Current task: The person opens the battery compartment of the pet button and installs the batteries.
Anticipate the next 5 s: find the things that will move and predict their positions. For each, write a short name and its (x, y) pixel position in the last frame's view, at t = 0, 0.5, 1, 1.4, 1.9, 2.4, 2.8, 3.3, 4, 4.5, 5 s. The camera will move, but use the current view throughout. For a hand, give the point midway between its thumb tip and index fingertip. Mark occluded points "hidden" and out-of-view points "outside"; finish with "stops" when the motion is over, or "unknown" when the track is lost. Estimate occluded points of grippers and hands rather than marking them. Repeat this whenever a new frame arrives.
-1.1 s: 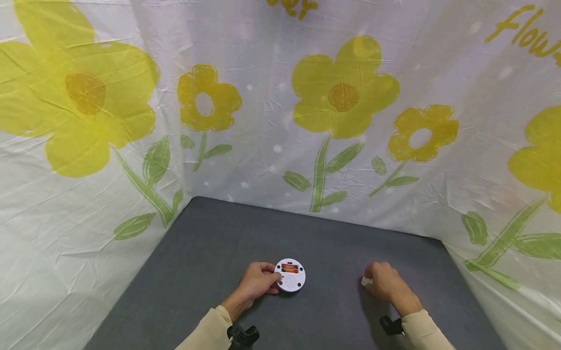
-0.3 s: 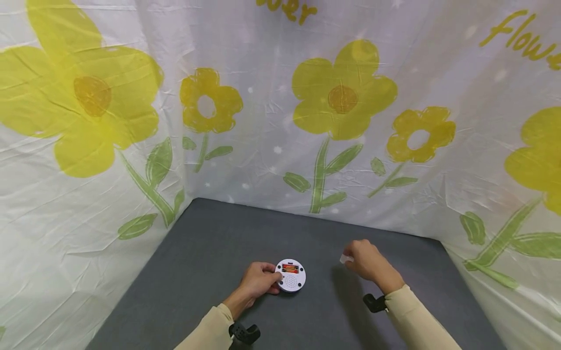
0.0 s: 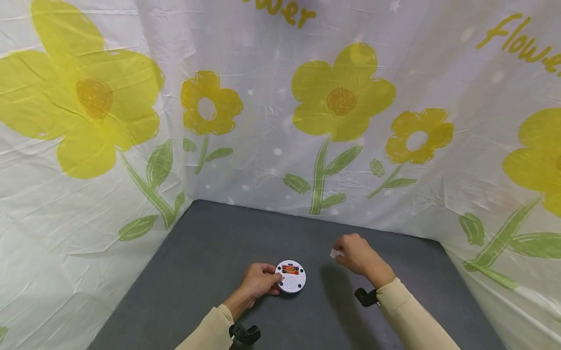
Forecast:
small white battery cover: (336, 254) (318, 246) (305, 248) (296, 256) (289, 263) (287, 266) (288, 268) stops
right hand: (330, 254) (313, 247) (299, 249) (291, 256) (283, 263) (283, 265) (282, 263) (284, 261) (286, 264) (291, 263) (300, 267)

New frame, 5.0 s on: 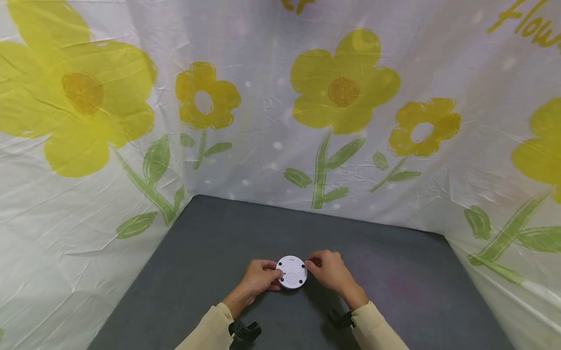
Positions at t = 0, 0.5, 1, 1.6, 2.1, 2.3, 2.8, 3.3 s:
round blue and white pet button: (292, 272) (291, 272) (292, 272) (291, 271) (290, 263) (292, 258) (296, 255) (295, 262)
left hand: (277, 270) (278, 270) (278, 270) (277, 267) (276, 251) (278, 251) (285, 252) (285, 260)
right hand: (301, 263) (296, 272) (295, 274) (296, 269) (297, 255) (299, 251) (298, 254) (297, 261)

